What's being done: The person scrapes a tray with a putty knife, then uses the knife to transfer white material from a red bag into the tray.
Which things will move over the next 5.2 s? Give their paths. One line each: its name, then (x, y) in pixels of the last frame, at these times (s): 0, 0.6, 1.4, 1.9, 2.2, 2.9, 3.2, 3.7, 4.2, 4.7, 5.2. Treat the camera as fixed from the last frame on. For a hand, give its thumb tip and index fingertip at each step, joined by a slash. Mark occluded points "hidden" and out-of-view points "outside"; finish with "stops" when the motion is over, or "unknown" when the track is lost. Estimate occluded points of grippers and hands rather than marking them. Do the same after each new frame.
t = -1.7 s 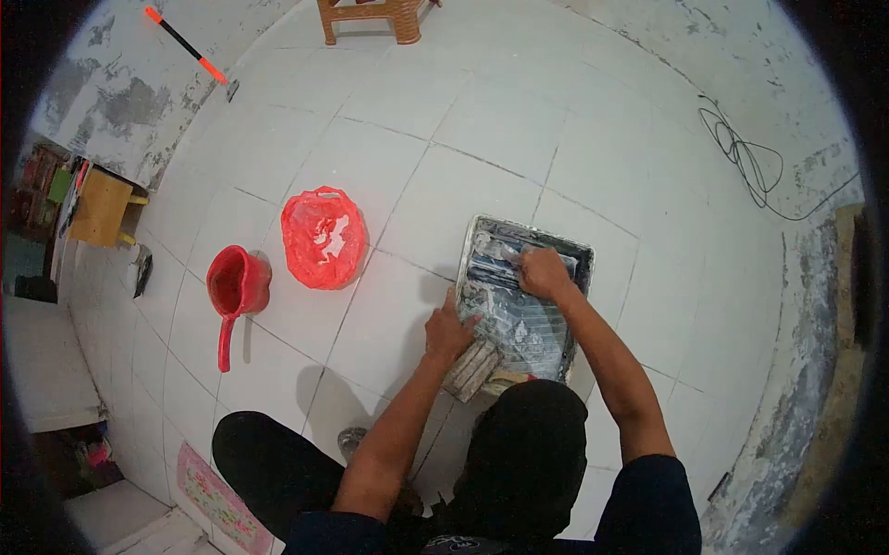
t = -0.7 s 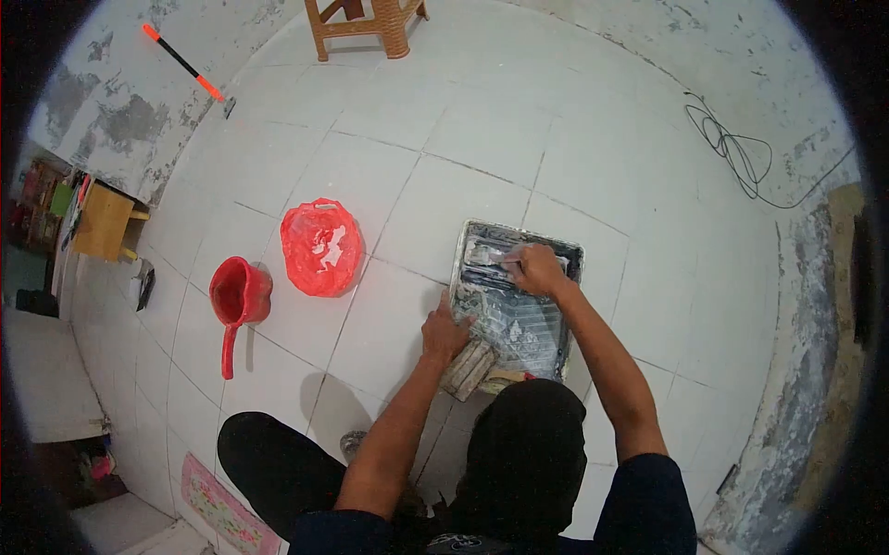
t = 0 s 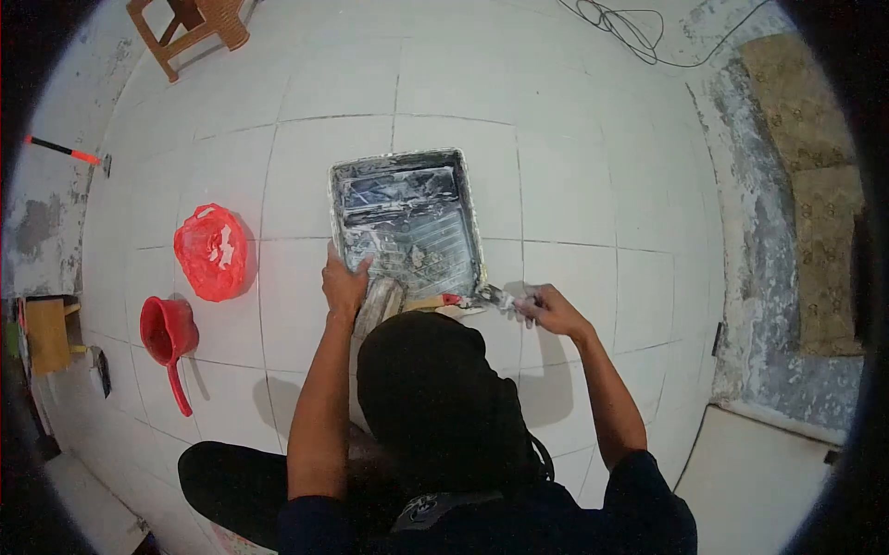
paint-covered metal putty knife: (508, 301) (510, 302) (524, 313) (515, 314) (504, 301) (540, 276) (394, 249) (362, 242) (356, 200) (362, 246) (343, 201)
right hand: (518, 302)/(518, 308) (522, 304)/(531, 312) (537, 324)/(534, 308) (520, 321)/(514, 315) (508, 301)/(509, 298) (536, 297)/(540, 276) (397, 258)/(398, 235) (360, 252)/(359, 239) (357, 211)/(356, 199) (360, 257)/(358, 242) (343, 212)/(343, 200)

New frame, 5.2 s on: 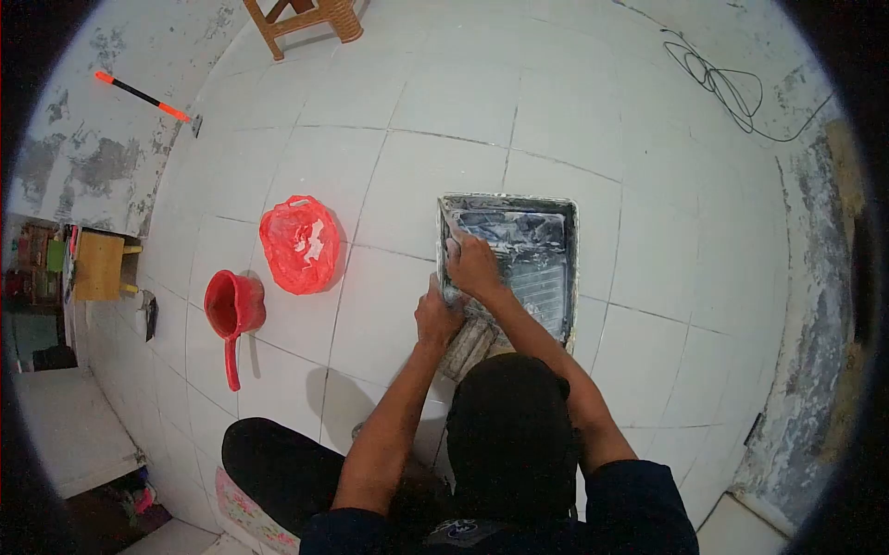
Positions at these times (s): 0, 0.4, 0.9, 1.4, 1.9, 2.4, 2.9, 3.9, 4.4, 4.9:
paint-covered metal putty knife: (454, 232) (465, 264) (467, 233) (517, 262) (581, 387) (586, 376) (612, 383) (527, 220) (507, 228) (503, 218)
right hand: (453, 244)/(453, 230) (463, 266)/(466, 249) (464, 241)/(470, 233) (530, 282)/(525, 267) (585, 397)/(577, 408) (591, 384)/(587, 388) (617, 393)/(606, 402) (533, 222)/(533, 215) (508, 241)/(508, 232) (502, 219)/(505, 216)

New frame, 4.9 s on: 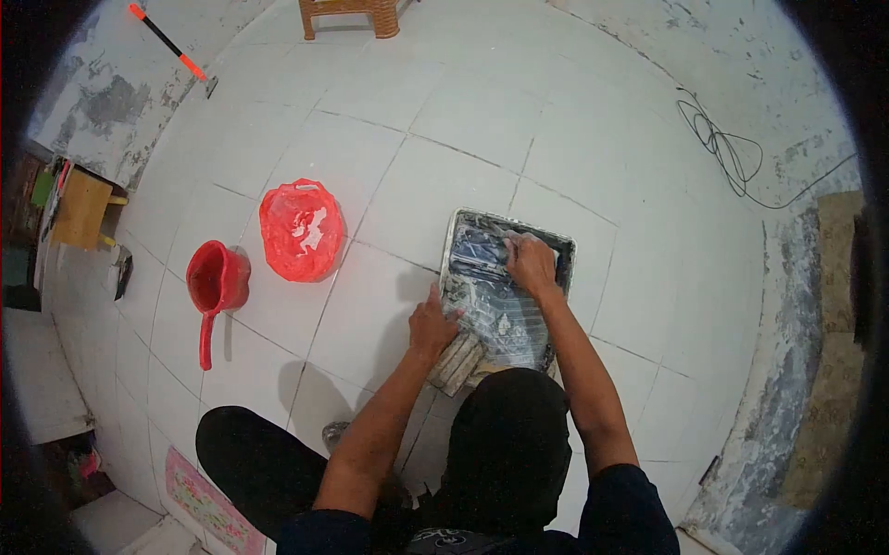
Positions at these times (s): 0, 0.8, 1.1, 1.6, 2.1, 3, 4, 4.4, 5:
paint-covered metal putty knife: (510, 241) (493, 236) (491, 235) (501, 244) (486, 247) (529, 254) (485, 241) (481, 230) (480, 223)
right hand: (510, 242)/(511, 240) (496, 238)/(497, 233) (490, 239)/(492, 233) (502, 247)/(505, 244) (485, 249)/(493, 248) (538, 251)/(537, 262) (494, 244)/(505, 248) (491, 220)/(502, 224) (492, 219)/(503, 217)

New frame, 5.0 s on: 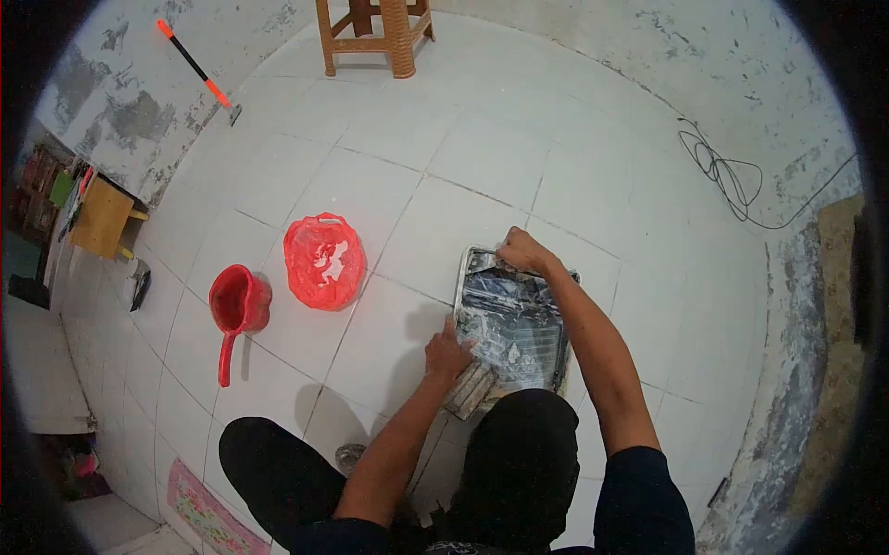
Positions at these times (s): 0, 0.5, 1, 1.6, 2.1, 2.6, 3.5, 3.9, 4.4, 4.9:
paint-covered metal putty knife: (492, 259) (544, 311) (560, 434) (550, 456) (563, 425) (555, 436) (500, 304) (499, 280) stops
right hand: (503, 255)/(513, 253) (557, 316)/(558, 329) (557, 456)/(560, 441) (547, 482)/(550, 455) (568, 431)/(554, 437) (556, 444)/(549, 454) (502, 312)/(496, 309) (502, 285)/(504, 281) stops

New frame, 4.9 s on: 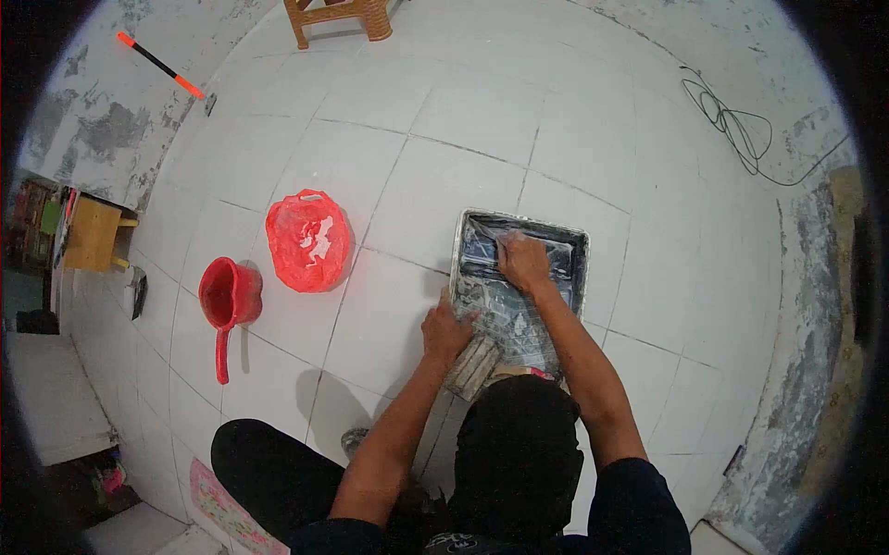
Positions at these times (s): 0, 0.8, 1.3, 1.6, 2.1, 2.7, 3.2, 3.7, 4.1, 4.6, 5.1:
paint-covered metal putty knife: (495, 240) (490, 246) (518, 262) (535, 263) (494, 253) (493, 254) (538, 322) (560, 406) (567, 431) (594, 415) (640, 325)
left hand: (479, 316)/(445, 289) (478, 314)/(442, 289) (475, 314)/(440, 288) (473, 314)/(443, 289) (474, 313)/(443, 287) (479, 314)/(443, 290) (474, 316)/(439, 288) (471, 309)/(446, 289) (475, 312)/(448, 294) (477, 313)/(435, 296) (250, 176)/(238, 139)
right hand: (503, 247)/(506, 243) (496, 252)/(502, 254) (528, 269)/(534, 265) (545, 266)/(551, 267) (505, 256)/(514, 252) (506, 256)/(514, 246) (550, 342)/(548, 342) (560, 426)/(559, 405) (570, 452)/(569, 431) (590, 435)/(595, 420) (635, 343)/(644, 321)

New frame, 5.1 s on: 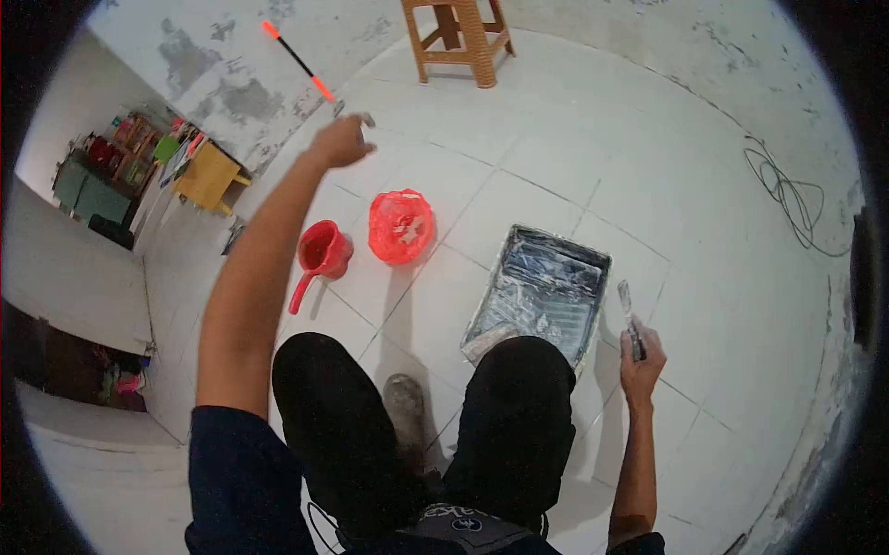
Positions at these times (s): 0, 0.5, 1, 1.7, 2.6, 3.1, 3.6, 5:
paint-covered metal putty knife: (631, 321) (597, 149) (474, 172) (445, 209) (480, 209) (475, 224) (461, 193) (409, 225)
red plastic bag with white material: (400, 228) (400, 228) (409, 224) (412, 252) (439, 249) (440, 268) (431, 249) (414, 261)
left hand: (372, 151)/(369, 128) (386, 238)/(354, 230) (387, 235)/(384, 235) (392, 255)/(377, 248) (408, 233)/(405, 231) (414, 263)/(401, 257) (396, 261)/(403, 255) (402, 262)/(401, 247)
right hand: (625, 336)/(635, 318) (606, 176)/(622, 186) (471, 186)/(489, 185) (439, 235)/(449, 227) (476, 231)/(491, 221) (469, 247)/(486, 234) (454, 221)/(470, 213) (414, 252)/(414, 212)

